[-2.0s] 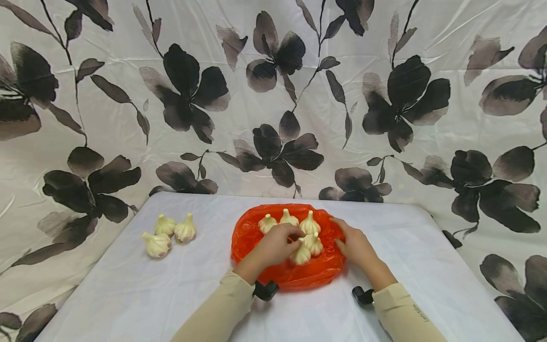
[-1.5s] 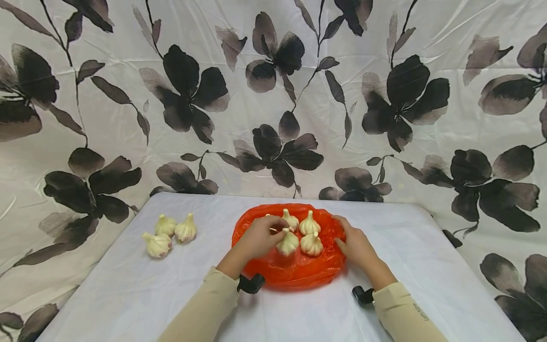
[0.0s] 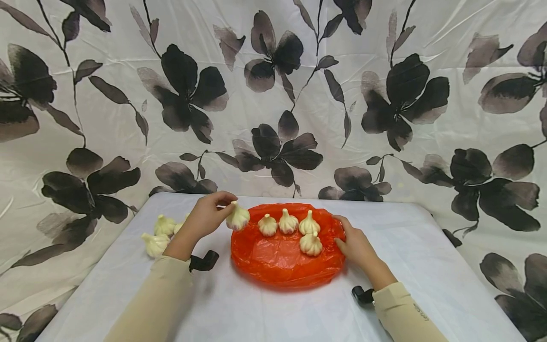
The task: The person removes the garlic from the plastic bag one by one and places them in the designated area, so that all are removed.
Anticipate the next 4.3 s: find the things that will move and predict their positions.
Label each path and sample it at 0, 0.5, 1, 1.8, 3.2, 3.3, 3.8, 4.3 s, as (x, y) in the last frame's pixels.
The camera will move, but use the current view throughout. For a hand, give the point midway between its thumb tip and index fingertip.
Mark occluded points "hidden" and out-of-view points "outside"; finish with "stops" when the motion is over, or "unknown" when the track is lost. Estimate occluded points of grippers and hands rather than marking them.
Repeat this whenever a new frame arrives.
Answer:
white garlic bulb: (238, 218) (222, 213) (210, 206) (201, 205) (195, 214) stops
left hand: (229, 202) (211, 197) (198, 193) (190, 192) (182, 200) (181, 200) (182, 194) (198, 188)

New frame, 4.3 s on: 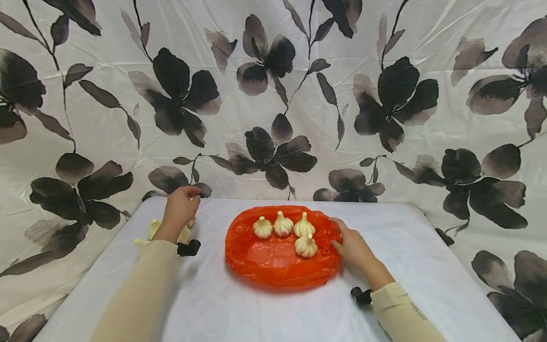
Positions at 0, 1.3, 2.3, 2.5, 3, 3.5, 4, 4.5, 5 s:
left hand: (192, 192) (250, 207) (284, 222) (288, 224) (298, 233) (304, 236) (304, 237) (303, 236) (295, 228)

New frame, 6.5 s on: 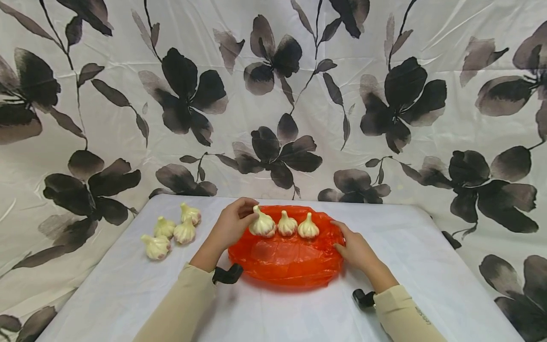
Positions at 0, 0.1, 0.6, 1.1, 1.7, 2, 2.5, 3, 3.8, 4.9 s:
white garlic bulb: (262, 224) (256, 223) (230, 224) (207, 231) (189, 244) (184, 248) (180, 252) stops
left hand: (252, 209) (247, 209) (221, 210) (198, 217) (180, 229) (175, 234) (173, 238) (174, 238) (182, 231) (211, 213)

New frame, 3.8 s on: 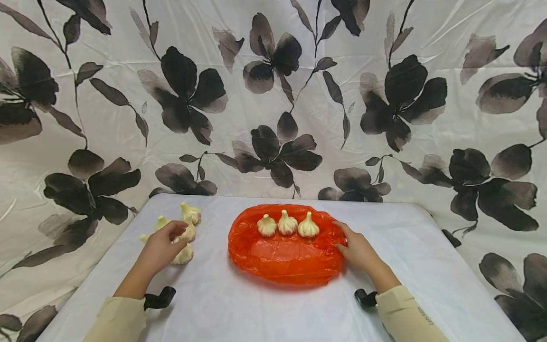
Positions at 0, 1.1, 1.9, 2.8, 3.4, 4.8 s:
left hand: (182, 231) (211, 212) (238, 203) (260, 209) (262, 216) (255, 207)

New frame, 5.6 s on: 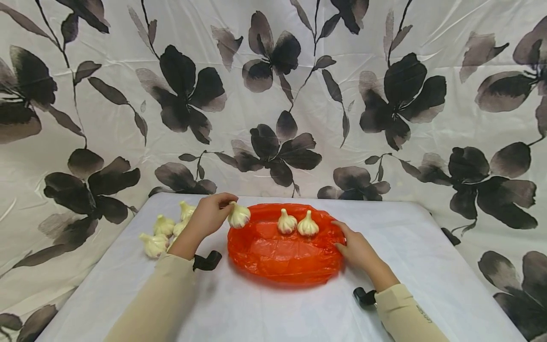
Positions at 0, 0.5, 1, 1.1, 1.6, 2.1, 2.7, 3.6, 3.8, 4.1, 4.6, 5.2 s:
white garlic bulb: (238, 216) (213, 219) (184, 226) (178, 228) (155, 242) (149, 259) (147, 267) stops
left hand: (229, 201) (202, 204) (173, 209) (167, 211) (147, 224) (140, 243) (140, 252) (150, 247) (158, 242) (173, 236) (201, 227) (232, 219)

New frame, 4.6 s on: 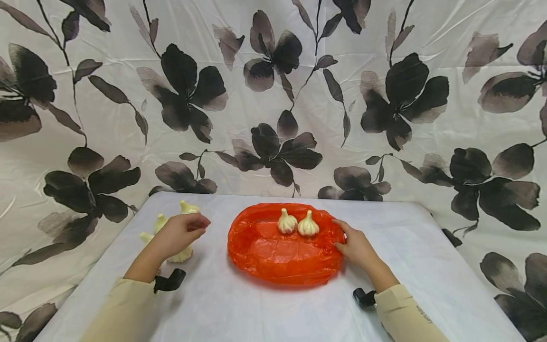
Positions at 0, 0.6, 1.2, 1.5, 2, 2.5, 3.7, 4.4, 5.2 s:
white garlic bulb: (287, 223) (287, 223) (287, 223) (287, 223) (287, 223) (287, 223) (288, 224) (289, 226) (279, 212)
left hand: (201, 226) (232, 219) (249, 209) (255, 206) (265, 205) (274, 205) (279, 212) (285, 218) (273, 203)

